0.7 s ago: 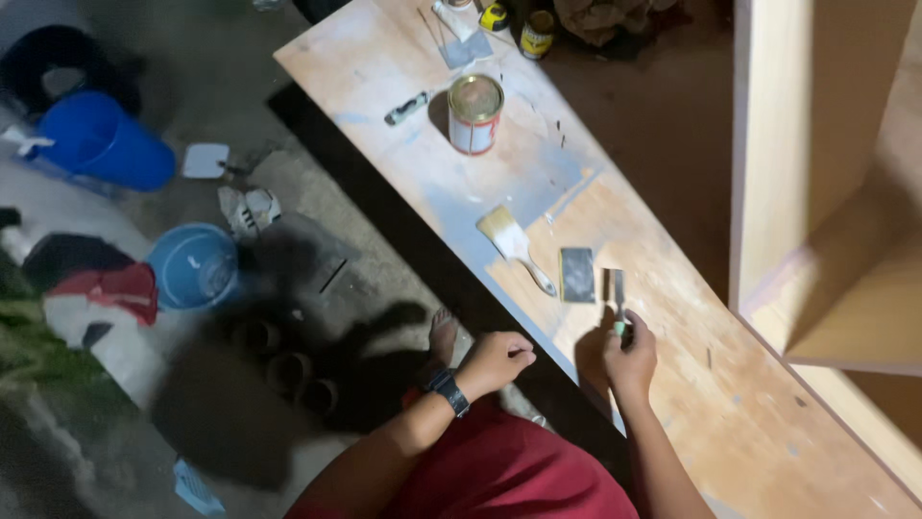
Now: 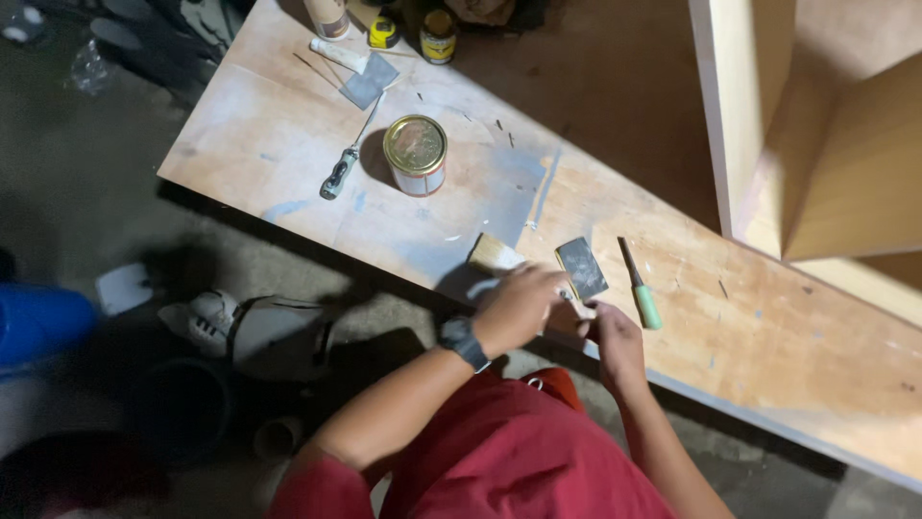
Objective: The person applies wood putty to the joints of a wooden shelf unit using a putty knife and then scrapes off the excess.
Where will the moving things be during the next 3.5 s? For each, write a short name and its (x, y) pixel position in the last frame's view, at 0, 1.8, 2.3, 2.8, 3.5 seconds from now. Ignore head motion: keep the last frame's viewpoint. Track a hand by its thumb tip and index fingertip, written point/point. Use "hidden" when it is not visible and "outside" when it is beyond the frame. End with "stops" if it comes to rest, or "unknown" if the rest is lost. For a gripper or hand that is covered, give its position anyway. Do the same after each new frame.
left hand: (570, 295)/(582, 292) (668, 475)/(670, 428) (606, 390)/(631, 374) (551, 336)/(603, 337) (655, 398)/(634, 393)
right hand: (601, 307)/(588, 303) (691, 423)/(608, 382) (667, 388)/(616, 346) (655, 513)/(625, 427) (552, 351)/(548, 341)

